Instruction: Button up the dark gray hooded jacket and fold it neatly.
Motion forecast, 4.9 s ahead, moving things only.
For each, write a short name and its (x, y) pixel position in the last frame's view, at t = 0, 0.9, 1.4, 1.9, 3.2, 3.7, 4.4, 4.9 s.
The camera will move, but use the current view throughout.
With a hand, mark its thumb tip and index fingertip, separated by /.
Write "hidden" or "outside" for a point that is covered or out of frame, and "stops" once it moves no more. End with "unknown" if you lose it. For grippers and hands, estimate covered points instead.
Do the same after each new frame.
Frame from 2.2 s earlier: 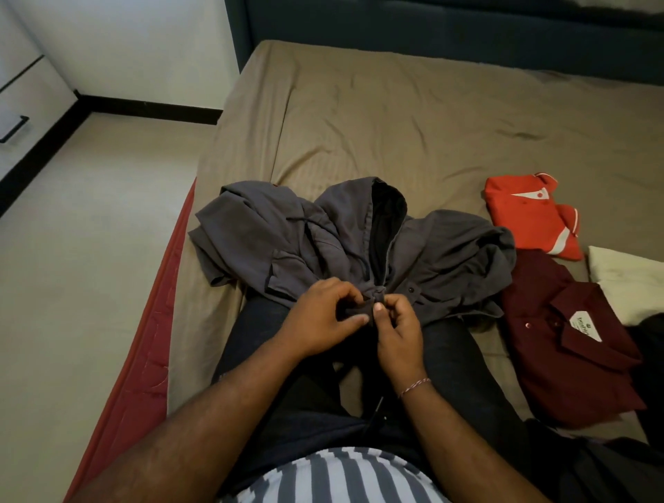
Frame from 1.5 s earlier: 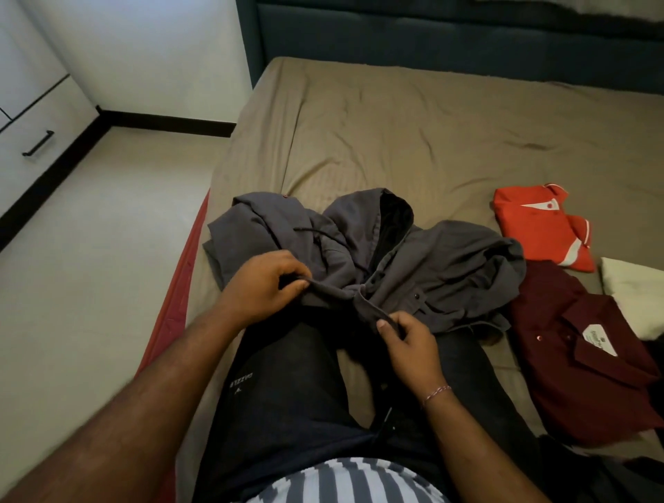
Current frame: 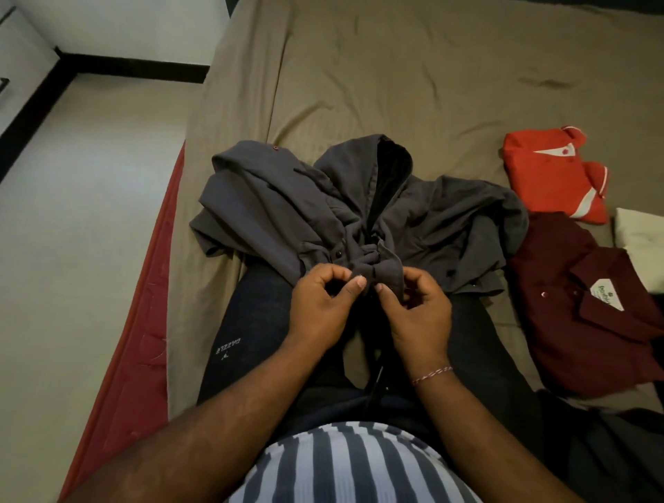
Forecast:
left hand: (359, 279)/(355, 280) (368, 290)/(367, 288) (368, 290)/(366, 288) (366, 292)/(365, 292) (348, 267)/(348, 275) (332, 267)/(343, 263) (364, 298)/(363, 266) (358, 289)/(356, 268)
right hand: (378, 287)/(389, 275) (382, 289)/(399, 270) (381, 294)/(398, 275) (382, 293)/(398, 273) (392, 246)/(406, 280) (391, 296)/(391, 303) (376, 297)/(375, 293) (370, 300)/(378, 300)

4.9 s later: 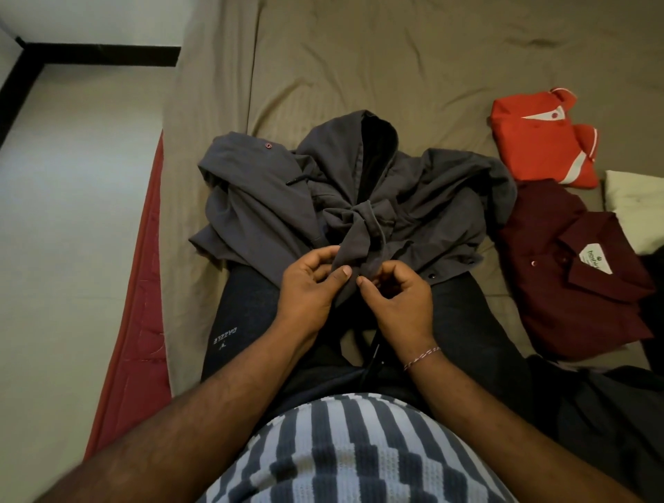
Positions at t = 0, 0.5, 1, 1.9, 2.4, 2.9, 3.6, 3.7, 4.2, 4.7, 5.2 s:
left hand: (348, 271)/(345, 251) (348, 273)/(339, 246) (350, 272)/(337, 248) (327, 241)/(330, 224) (305, 243)/(296, 235) (314, 272)/(304, 270) (346, 280)/(343, 283) (346, 281)/(344, 283) (334, 286)/(332, 299) (344, 202)/(338, 214) (305, 234)/(306, 223)
right hand: (360, 281)/(369, 281) (362, 280)/(364, 275) (361, 280)/(363, 282) (359, 285)/(362, 273) (362, 281)/(358, 276) (357, 282)/(353, 274) (356, 281)/(373, 258) (356, 281)/(370, 259) (345, 290)/(348, 265) (376, 269)/(376, 257) (379, 264)/(378, 263)

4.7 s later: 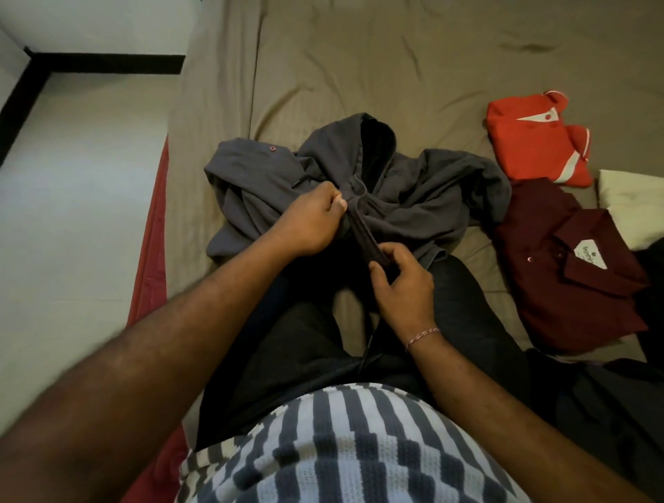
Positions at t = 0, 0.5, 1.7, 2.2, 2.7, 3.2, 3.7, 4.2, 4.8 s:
dark gray hooded jacket: (356, 199) (355, 205) (352, 208) stops
left hand: (343, 199)/(337, 210) (305, 230)/(306, 219) (343, 259)/(337, 263) (343, 264)/(342, 264) (348, 269)/(346, 275) (334, 244)/(335, 257) (328, 290)/(323, 283) (301, 278)/(290, 256) (318, 274)/(321, 276)
right hand: (375, 263)/(374, 252) (377, 259)/(377, 258) (370, 267)/(395, 236) (360, 270)/(383, 239) (360, 273)/(374, 247) (349, 276)/(356, 237) (368, 264)/(371, 260) (371, 286)/(379, 249) (354, 289)/(359, 281)

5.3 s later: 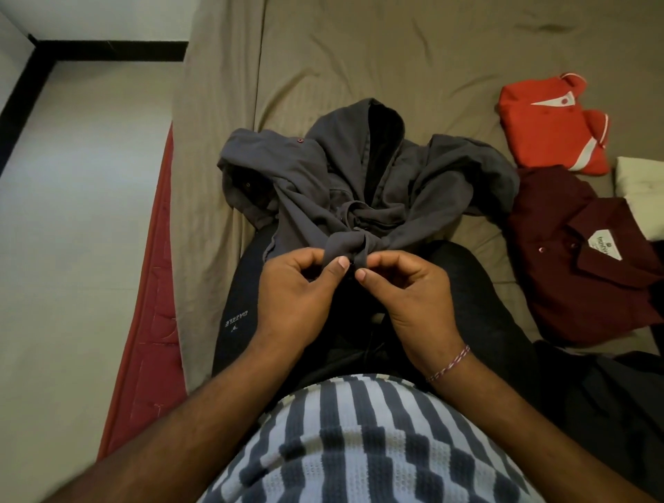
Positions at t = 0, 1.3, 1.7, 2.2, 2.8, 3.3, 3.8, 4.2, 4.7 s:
dark gray hooded jacket: (360, 199) (359, 201) (359, 202) (356, 206) (362, 205) (359, 200) (366, 197) (348, 192) (316, 198)
left hand: (341, 259)/(345, 260) (327, 211)/(321, 228) (331, 223)/(335, 231) (324, 217)/(327, 208) (349, 225)/(351, 211) (352, 211)/(345, 214) (355, 181)/(352, 189) (242, 91)/(267, 81) (141, 174)/(122, 169)
right hand: (360, 276)/(365, 263) (377, 248)/(371, 249) (376, 246)/(367, 250) (380, 245)/(376, 218) (386, 250)/(384, 252) (364, 241)/(372, 214) (353, 254)/(351, 217) (354, 205)/(355, 168) (356, 141)/(352, 129)

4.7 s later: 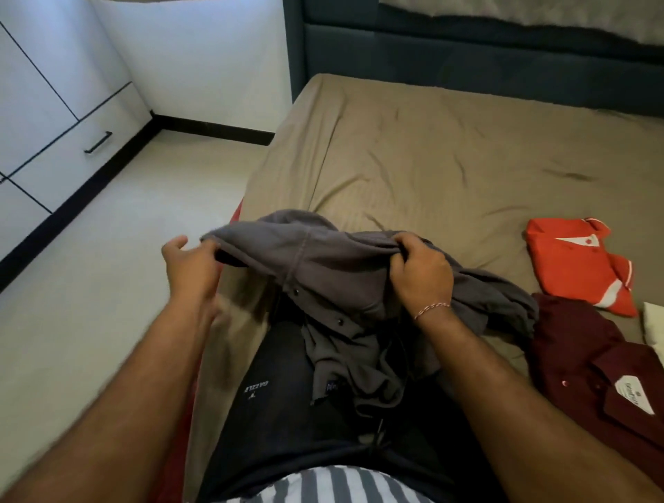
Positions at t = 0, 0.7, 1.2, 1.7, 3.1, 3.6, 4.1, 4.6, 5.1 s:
dark gray hooded jacket: (353, 290) (358, 296) (342, 297) (332, 301) (382, 6) (332, 244) (323, 250) (318, 253) (299, 246)
left hand: (217, 246)/(202, 238) (299, 211)/(309, 208) (317, 316)/(311, 275) (222, 265)/(232, 245) outside (271, 151)/(278, 147) (303, 285)/(303, 282) (260, 267)/(266, 260) (170, 270)/(162, 257)
right hand: (395, 250)/(393, 239) (396, 288)/(400, 285) (286, 377)/(285, 361) (341, 374)/(351, 352) outside (393, 256)/(401, 258) (371, 316)/(379, 294) (304, 294)/(301, 287) (348, 233)/(348, 235)

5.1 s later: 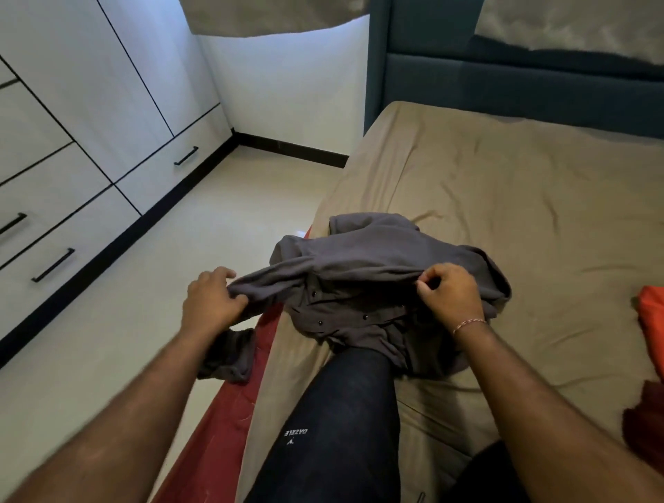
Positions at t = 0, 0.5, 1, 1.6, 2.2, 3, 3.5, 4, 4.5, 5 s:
dark gray hooded jacket: (368, 290) (379, 287) (389, 242) (503, 147) (452, 219) (463, 239) (435, 243) (427, 239) (476, 218) outside
left hand: (240, 298)/(234, 283) (321, 265)/(329, 258) (353, 58)/(336, 66) outside outside outside (440, 50)/(423, 17) (334, 108)/(324, 106) (399, 91)/(408, 99) outside
right hand: (422, 283)/(423, 285) (430, 289)/(434, 275) (438, 195)/(433, 179) outside (539, 148)/(560, 139) (544, 139)/(578, 145) (574, 161)/(581, 163) (557, 180)/(558, 170) (580, 182)/(559, 181) outside

